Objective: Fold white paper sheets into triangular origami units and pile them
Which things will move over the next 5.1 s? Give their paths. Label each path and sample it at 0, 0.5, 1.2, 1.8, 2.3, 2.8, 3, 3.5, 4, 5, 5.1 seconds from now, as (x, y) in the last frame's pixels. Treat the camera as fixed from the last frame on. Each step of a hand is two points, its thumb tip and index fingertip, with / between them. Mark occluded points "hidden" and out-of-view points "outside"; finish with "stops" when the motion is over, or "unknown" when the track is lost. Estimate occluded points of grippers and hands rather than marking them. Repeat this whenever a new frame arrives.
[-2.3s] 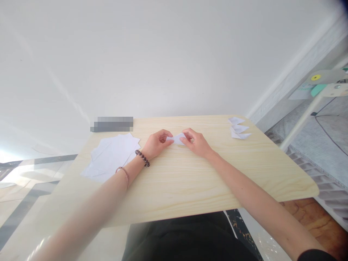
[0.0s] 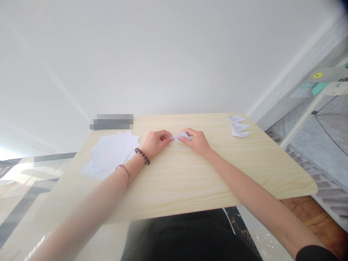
folded white paper: (181, 136) (180, 137) (181, 138) (180, 135) (177, 133) (177, 133) (175, 135) (177, 133) (176, 137) (171, 145) (172, 145)
left hand: (174, 139)/(172, 140) (173, 137)/(173, 140) (174, 140)/(174, 142) (173, 138)/(172, 144) (172, 136)/(170, 143) (172, 136)/(170, 144) (173, 138)/(171, 147) (172, 137)/(172, 147) (173, 138)/(172, 147) (174, 137)/(170, 143) (172, 135)/(167, 145)
right hand: (180, 139)/(180, 136) (182, 138)/(181, 138) (181, 139)/(180, 139) (180, 139)/(180, 133) (184, 134)/(180, 135) (185, 132)/(181, 136) (184, 134)/(181, 137) (185, 132)/(182, 136) (183, 135)/(181, 139) (180, 140)/(179, 142) (180, 141)/(179, 141)

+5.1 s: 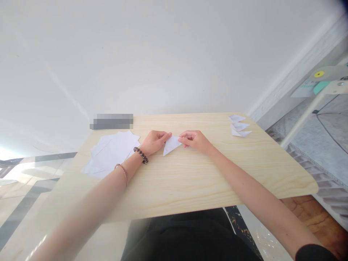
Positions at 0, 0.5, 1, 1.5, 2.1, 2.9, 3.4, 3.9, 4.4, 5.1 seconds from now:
folded white paper: (172, 144) (173, 139) (176, 136) (177, 135) (179, 138) (178, 141) (173, 144) (174, 142) (172, 143) (172, 147)
left hand: (172, 135)/(167, 145) (172, 135)/(172, 130) (176, 142)/(176, 132) (176, 141)/(176, 132) (172, 133)/(175, 141) (175, 132)/(177, 141) (175, 135)/(173, 143) (174, 133)/(175, 141) (173, 133)/(175, 135) (174, 136)/(174, 138)

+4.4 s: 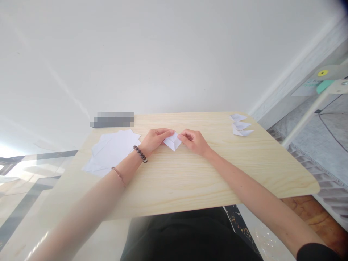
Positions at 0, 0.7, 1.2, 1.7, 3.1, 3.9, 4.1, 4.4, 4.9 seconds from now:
left hand: (173, 132)/(176, 134) (175, 135)/(175, 137) (177, 142)/(175, 142) (174, 135)/(177, 142) (176, 139)/(177, 135) (177, 144)/(177, 141) (177, 143)/(176, 142) (173, 133)/(177, 143) (175, 138)/(178, 142)

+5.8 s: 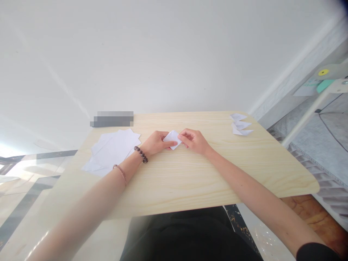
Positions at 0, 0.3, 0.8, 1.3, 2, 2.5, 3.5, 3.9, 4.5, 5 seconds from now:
folded white paper: (173, 140) (173, 142) (172, 145) (175, 138) (172, 136) (174, 136) (176, 139) (176, 140) (178, 134) (175, 135)
left hand: (178, 143)/(176, 143) (175, 135)/(176, 139) (174, 135)/(174, 141) (175, 135)/(176, 139) (177, 142)/(174, 143) (174, 134)/(176, 138) (175, 142)/(176, 139) (172, 139)/(173, 141) (172, 136)/(175, 136) (172, 134)/(172, 135)
right hand: (180, 137)/(180, 141) (180, 140)/(180, 140) (178, 141)/(180, 143) (182, 135)/(182, 138) (181, 136)/(180, 139) (181, 135)/(180, 136) (182, 143)/(179, 138) (181, 138)/(181, 141) (185, 131)/(182, 134) (182, 132)/(179, 133)

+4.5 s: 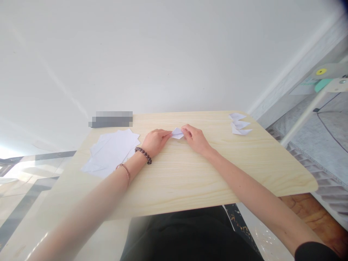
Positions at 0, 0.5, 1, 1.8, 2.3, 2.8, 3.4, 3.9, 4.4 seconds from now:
folded white paper: (177, 133) (175, 135) (175, 136) (174, 137) (174, 139) (172, 140) (173, 139) (171, 146) (172, 139)
right hand: (184, 130)/(182, 134) (182, 132)/(179, 133) (181, 133)/(180, 136) (181, 134)/(182, 137) (180, 137)/(182, 137) (178, 139)/(182, 145) (179, 138)/(184, 145) (178, 144)/(187, 147) (179, 140)/(185, 146)

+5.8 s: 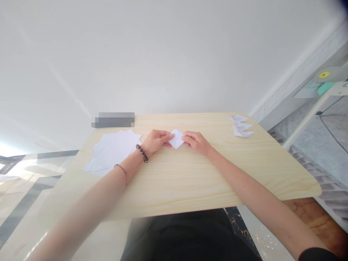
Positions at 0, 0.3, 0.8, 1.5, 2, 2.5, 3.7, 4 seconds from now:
right hand: (183, 137)/(189, 145) (183, 137)/(189, 145) (182, 141)/(187, 148) (181, 139)/(187, 146) (182, 142)/(187, 150) (181, 140)/(186, 147) (180, 146)/(183, 149) (181, 145)/(183, 149)

